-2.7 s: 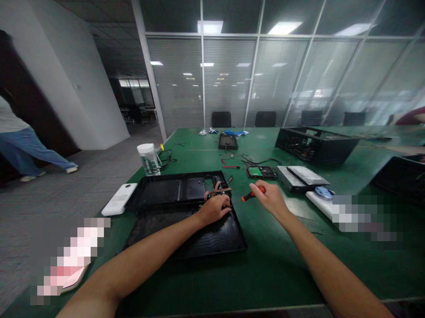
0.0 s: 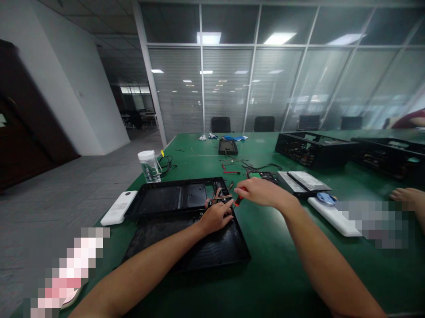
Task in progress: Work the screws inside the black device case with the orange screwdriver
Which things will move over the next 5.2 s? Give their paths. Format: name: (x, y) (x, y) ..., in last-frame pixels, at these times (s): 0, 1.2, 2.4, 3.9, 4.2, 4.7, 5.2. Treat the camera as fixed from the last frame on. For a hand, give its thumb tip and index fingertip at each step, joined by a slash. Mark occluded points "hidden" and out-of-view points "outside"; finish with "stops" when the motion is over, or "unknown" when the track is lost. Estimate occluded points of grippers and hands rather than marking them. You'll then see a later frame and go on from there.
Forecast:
orange-handled screwdriver: (238, 202) (255, 246) hidden (254, 197) (256, 197) (256, 198) (254, 185)
black case panel with ribbon cables: (179, 198) (177, 201) (178, 240) stops
left hand: (232, 218)/(235, 203) (218, 199)/(217, 194) (208, 283)/(208, 278) (231, 210)/(233, 213) (230, 211)/(233, 211) stops
right hand: (237, 190)/(243, 198) (257, 248)/(249, 242) unknown

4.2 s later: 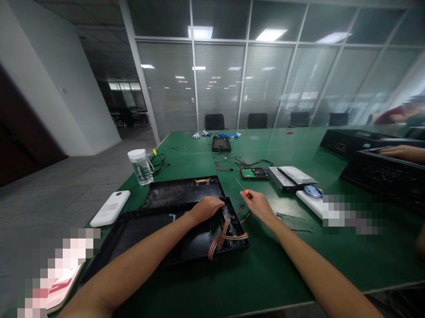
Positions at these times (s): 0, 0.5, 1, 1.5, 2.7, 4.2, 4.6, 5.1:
orange-handled screwdriver: (246, 193) (246, 193) (244, 181) (240, 198) (227, 194) (226, 193) (245, 175) (252, 207)
left hand: (221, 207)/(224, 207) (220, 207)/(223, 208) (220, 209)/(222, 208) (220, 209)/(223, 208) (220, 209)/(222, 209) (220, 210)/(222, 209) (219, 208)/(222, 209) (202, 218)/(206, 219)
right hand: (242, 194)/(245, 201) (241, 195)/(244, 201) (253, 188)/(251, 183) (249, 191)/(250, 192) (224, 180)/(233, 182) (226, 183)/(232, 188) (260, 185)/(253, 182) (252, 213)/(248, 222)

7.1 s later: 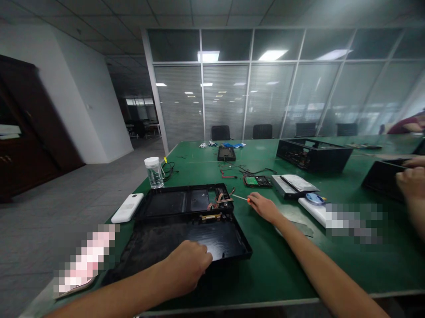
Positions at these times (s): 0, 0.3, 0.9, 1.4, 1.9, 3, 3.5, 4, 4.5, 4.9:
orange-handled screwdriver: (248, 201) (249, 198) (246, 198) (244, 200) (244, 198) (246, 203) (243, 205) (229, 197) stops
black case cover with gold strip: (183, 244) (185, 238) (188, 232) stops
left hand: (202, 269)/(205, 267) (199, 267)/(199, 263) (227, 219)/(226, 220) (227, 212)/(228, 214) (229, 214)/(228, 216) (226, 217)/(227, 213) (226, 217)/(228, 209) stops
right hand: (248, 205)/(243, 202) (249, 202)/(247, 201) (244, 202)/(245, 205) (243, 204)/(242, 205) (243, 204)/(242, 205) (254, 194)/(255, 198) (250, 197)/(250, 202) (227, 187)/(228, 189) (224, 188)/(233, 194) (221, 186)/(232, 189)

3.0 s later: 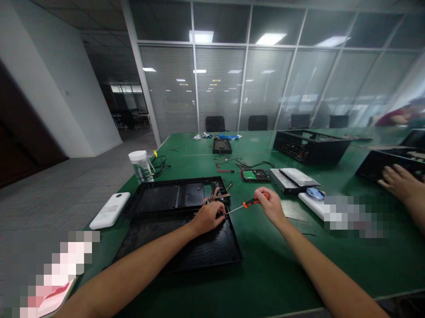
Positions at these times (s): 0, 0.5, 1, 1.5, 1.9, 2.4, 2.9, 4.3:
orange-handled screwdriver: (246, 204) (243, 206) (227, 200) (228, 204) (227, 202) (229, 201) (228, 201) (298, 186)
right hand: (256, 193)/(256, 197) (251, 197)/(251, 202) (225, 188)/(226, 189) (221, 189)/(232, 195) (218, 186)/(231, 189) (224, 188)/(232, 189) (225, 188)/(234, 190) (280, 181)/(280, 188)

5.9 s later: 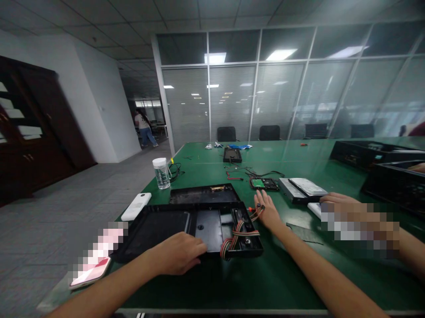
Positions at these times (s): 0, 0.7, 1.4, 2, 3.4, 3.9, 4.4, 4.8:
orange-handled screwdriver: hidden (245, 211) (242, 212) (248, 203) (246, 205) (246, 205) (232, 197) (233, 198)
left hand: (198, 262)/(200, 258) (207, 228)/(208, 224) (219, 209)/(218, 209) (228, 212)/(231, 212) stops
right hand: (261, 207)/(255, 200) (243, 212)/(241, 211) (241, 216)/(246, 225) (244, 207)/(250, 214) (254, 196)/(255, 202) (254, 197)/(254, 202) (229, 186)/(234, 188) (229, 185)/(235, 189)

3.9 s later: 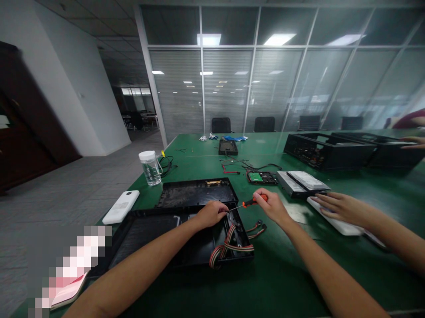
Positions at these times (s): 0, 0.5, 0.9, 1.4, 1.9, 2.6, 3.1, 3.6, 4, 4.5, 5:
orange-handled screwdriver: (246, 204) (231, 197) (231, 197) (233, 196) (234, 196) (234, 198) (255, 202) (286, 191) (276, 198) (252, 273) (264, 277)
black case panel with ribbon cables: (178, 238) (178, 238) (178, 238) (178, 238) (178, 238) (178, 238) (178, 238) (178, 238) (178, 238) (179, 238) (191, 246)
left hand: (225, 214)/(230, 214) (226, 214)/(229, 214) (225, 214)/(229, 214) (226, 214)/(229, 214) (225, 214)/(229, 214) (225, 215)/(229, 215) (224, 214)/(228, 214) (225, 210)/(228, 211) (208, 220)/(210, 221) (206, 223)/(206, 219) (200, 210)/(203, 207)
right hand: (256, 195)/(255, 200) (227, 184)/(233, 185) (227, 183)/(234, 186) (231, 184)/(238, 186) (231, 190)/(238, 188) (230, 188)/(242, 192) (268, 194)/(263, 197) (276, 191)/(276, 201) (263, 199)/(262, 209) (251, 263)/(245, 258) (275, 281)/(270, 275)

